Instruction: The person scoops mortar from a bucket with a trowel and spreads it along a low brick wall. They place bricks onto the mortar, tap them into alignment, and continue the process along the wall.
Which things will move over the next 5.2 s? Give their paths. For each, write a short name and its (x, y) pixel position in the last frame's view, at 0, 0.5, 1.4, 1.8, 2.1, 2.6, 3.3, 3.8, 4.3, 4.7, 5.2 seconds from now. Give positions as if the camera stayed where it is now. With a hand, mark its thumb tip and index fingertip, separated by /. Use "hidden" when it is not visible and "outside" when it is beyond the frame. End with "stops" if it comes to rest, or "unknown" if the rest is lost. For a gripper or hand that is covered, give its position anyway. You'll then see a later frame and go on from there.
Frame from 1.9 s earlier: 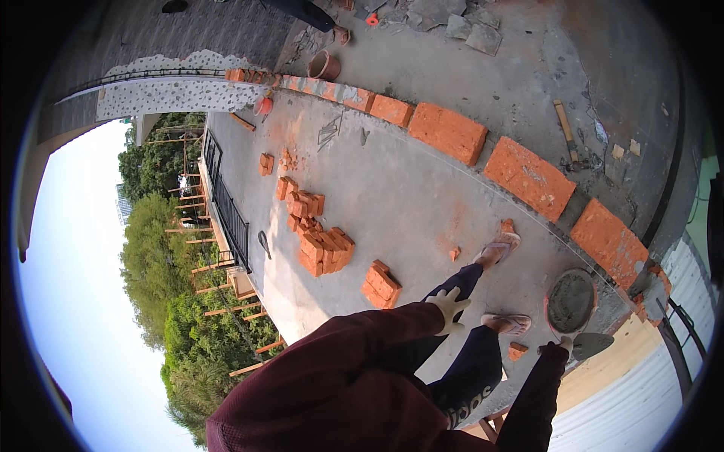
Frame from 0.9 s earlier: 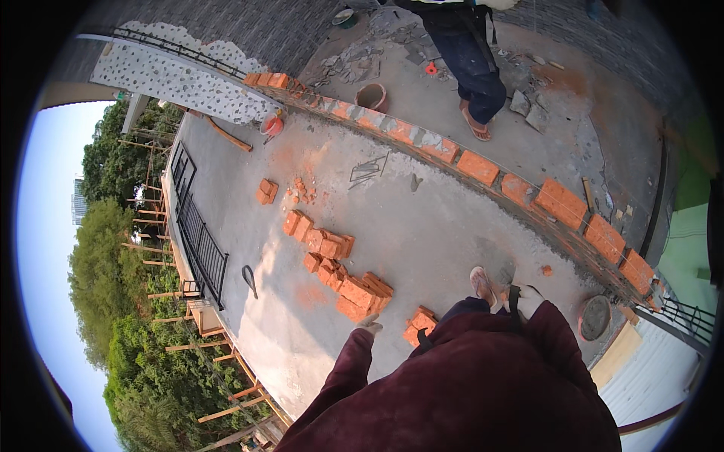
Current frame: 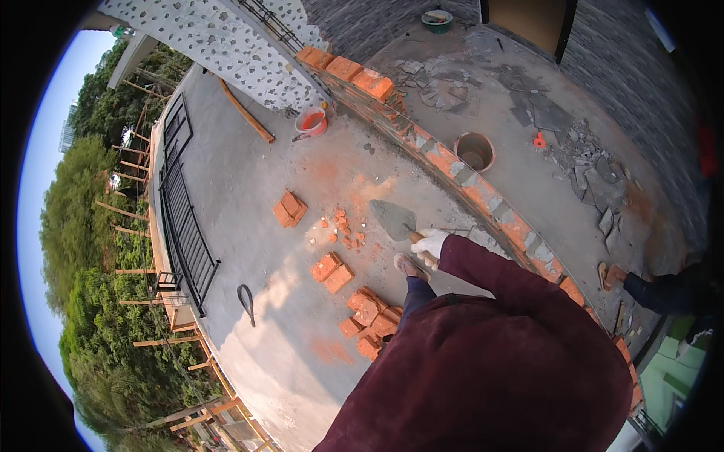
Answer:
steel trowel with wooden handle: (398, 224) (332, 136) (309, 82) (315, 80) (316, 81) (313, 81) (327, 76) (323, 55) (312, 55) (312, 64) (319, 70)
left hand: (364, 367)/(360, 369) (266, 167)/(263, 162) (320, 67)/(331, 55) (323, 69)/(335, 58) (324, 68)/(335, 58) (325, 68)/(335, 58) (312, 65)/(313, 67) (349, 84)/(352, 88) (347, 76)/(350, 78) stops
right hand: (412, 251)/(412, 247) (343, 152)/(347, 154) (304, 91)/(309, 92) (310, 86)/(318, 90) (310, 87)/(320, 90) (309, 85)/(318, 87) (313, 90)/(321, 81) (316, 66)/(324, 59) (318, 52)/(321, 45) (320, 56)/(321, 53) (325, 58)/(327, 57)

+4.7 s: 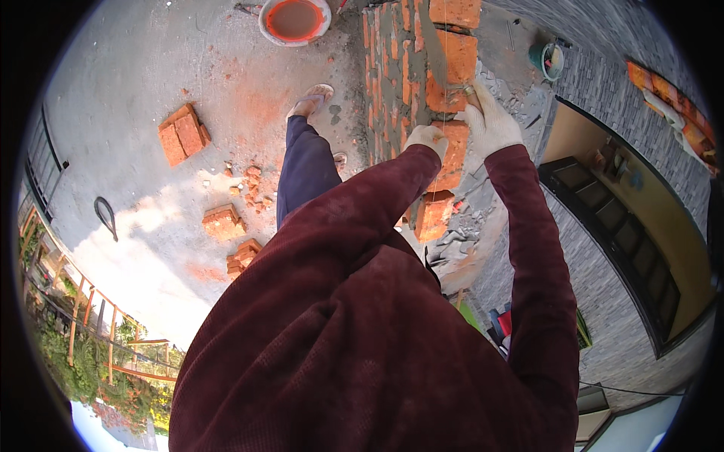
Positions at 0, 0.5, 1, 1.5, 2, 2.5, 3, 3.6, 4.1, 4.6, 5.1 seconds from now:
steel trowel with wooden handle: (438, 63) (428, 81) (452, 65) (474, 230) (378, 126) (385, 95) (388, 92) (376, 94) (375, 94) (365, 101) (383, 56)
left hand: (443, 142)/(439, 139) (443, 142)/(440, 140) (439, 146)/(432, 139) (382, 102)/(378, 98) (427, 72)/(459, 72) (429, 72)/(462, 73) (429, 74)/(462, 73) (430, 77)/(463, 75) (433, 77)/(464, 75) (444, 49)/(476, 46) (427, 46)/(452, 48)
right hand: (466, 110)/(473, 89) (463, 117)/(466, 95) (481, 126)/(486, 102) (433, 267)/(441, 255) (351, 166)/(344, 166) (368, 139)/(373, 128) (369, 135)/(374, 129) (371, 136)/(372, 134) (374, 134)/(376, 133) (356, 153)/(358, 142) (366, 111)/(369, 104)

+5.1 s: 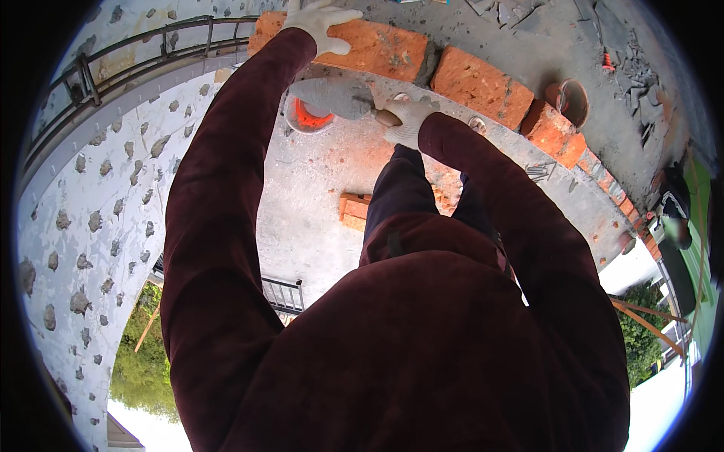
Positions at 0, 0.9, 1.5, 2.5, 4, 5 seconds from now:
steel trowel with wooden handle: (342, 98) (346, 88) (375, 94) (386, 56) (317, 22) (432, 68)
left hand: (342, 51)/(354, 15) (342, 48)/(356, 15) (344, 47)/(353, 15) (318, 59)/(309, 63) (341, 67)/(313, 44) (341, 53)/(275, 46)
right hand: (388, 136)/(388, 125) (371, 134)/(377, 117) (408, 140)/(414, 123) (420, 106)/(430, 89) (353, 69)/(364, 51) (435, 142)/(448, 129)

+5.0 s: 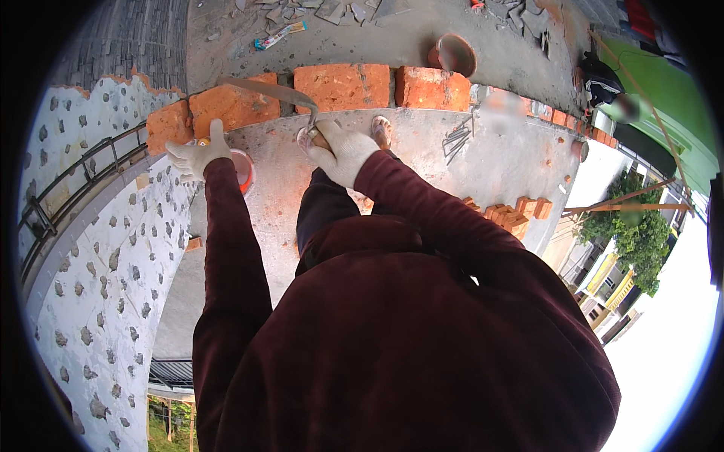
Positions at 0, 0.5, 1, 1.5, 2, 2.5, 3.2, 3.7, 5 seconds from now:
steel trowel with wooden handle: (285, 96) (382, 123) (351, 92) (416, 113) (344, 80) (268, 75) (257, 96) (485, 241) hidden
left hand: (221, 120)/(169, 139) (307, 90)/(300, 52) (298, 92)/(255, 49) (322, 100)/(296, 61) (323, 139)/(308, 96) (299, 142)/(262, 112) (285, 152)/(257, 115) (401, 174)/(395, 156) (570, 169)/(564, 160)
right hand: (316, 155)/(325, 138) (412, 182)/(412, 157) (371, 142)/(374, 125) (423, 166)/(429, 150) (370, 119)/(373, 102) (310, 116)/(313, 95) (300, 137)/(306, 119) (460, 243)/(461, 242) (523, 228)/(521, 230)

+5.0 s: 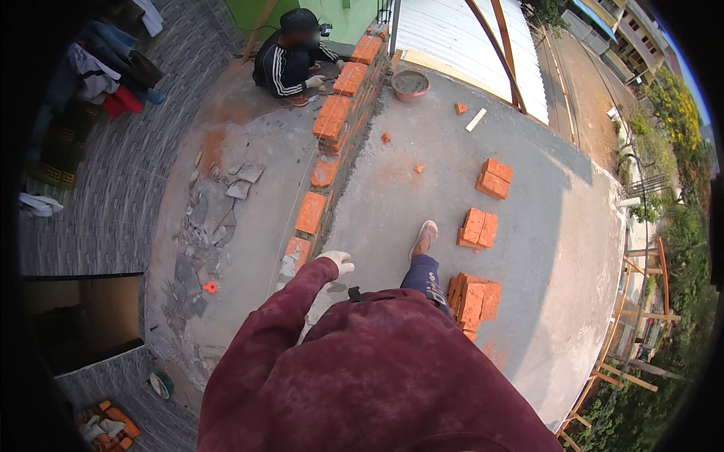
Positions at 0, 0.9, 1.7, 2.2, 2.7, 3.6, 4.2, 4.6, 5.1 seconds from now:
steel trowel with wooden handle: hidden (473, 96) (430, 66) (414, 76) (412, 82) (419, 91) (405, 95) (409, 95) (394, 60)
left hand: (351, 268)/(346, 259) (424, 122)/(418, 133) (456, 106)/(432, 115) (451, 118)/(441, 127) (449, 117)/(442, 130) (443, 114)/(435, 121) (444, 118)/(435, 124) (442, 119)/(433, 124) (437, 119)/(429, 128)
right hand: (447, 339)/(450, 339) (482, 117)/(483, 116) (444, 70)/(444, 70) (430, 70)/(427, 71) (425, 75)/(424, 75) (427, 97)/(428, 96) (411, 104)/(411, 104) (420, 106)/(420, 105) (399, 71)/(399, 71)

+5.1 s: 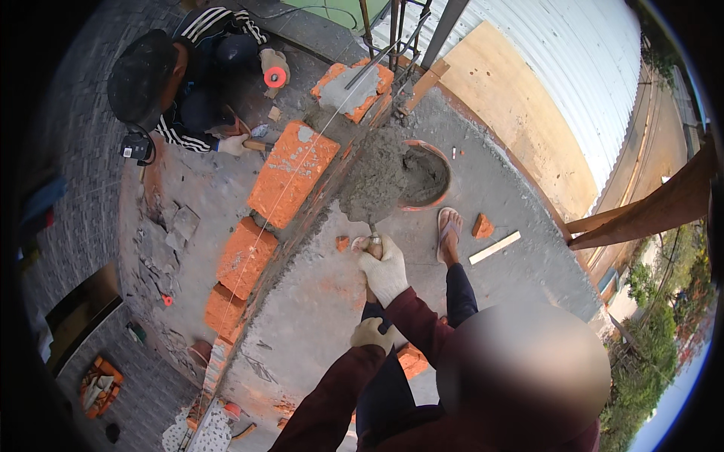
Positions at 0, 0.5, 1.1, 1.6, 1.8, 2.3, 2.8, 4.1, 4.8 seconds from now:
steel trowel with wooden handle: (374, 190) (302, 138) (279, 177) (325, 197) (358, 167) (442, 162) (413, 189) (323, 113) (369, 127)
left hand: (394, 327)/(381, 321) (390, 325)/(381, 323) (392, 329)/(380, 324) (397, 329)/(384, 325) (400, 328)/(387, 324) (404, 333)/(392, 329) (408, 337)/(395, 333) (387, 332)/(381, 330) (393, 331)/(381, 327)
right hand: (359, 254)/(363, 247) (279, 208)/(276, 198) (308, 239)/(292, 236) (347, 247)/(355, 242) (373, 217)/(377, 220) (466, 189)/(467, 182) (425, 213)/(427, 212) (315, 170)/(304, 164) (366, 186)/(368, 186)

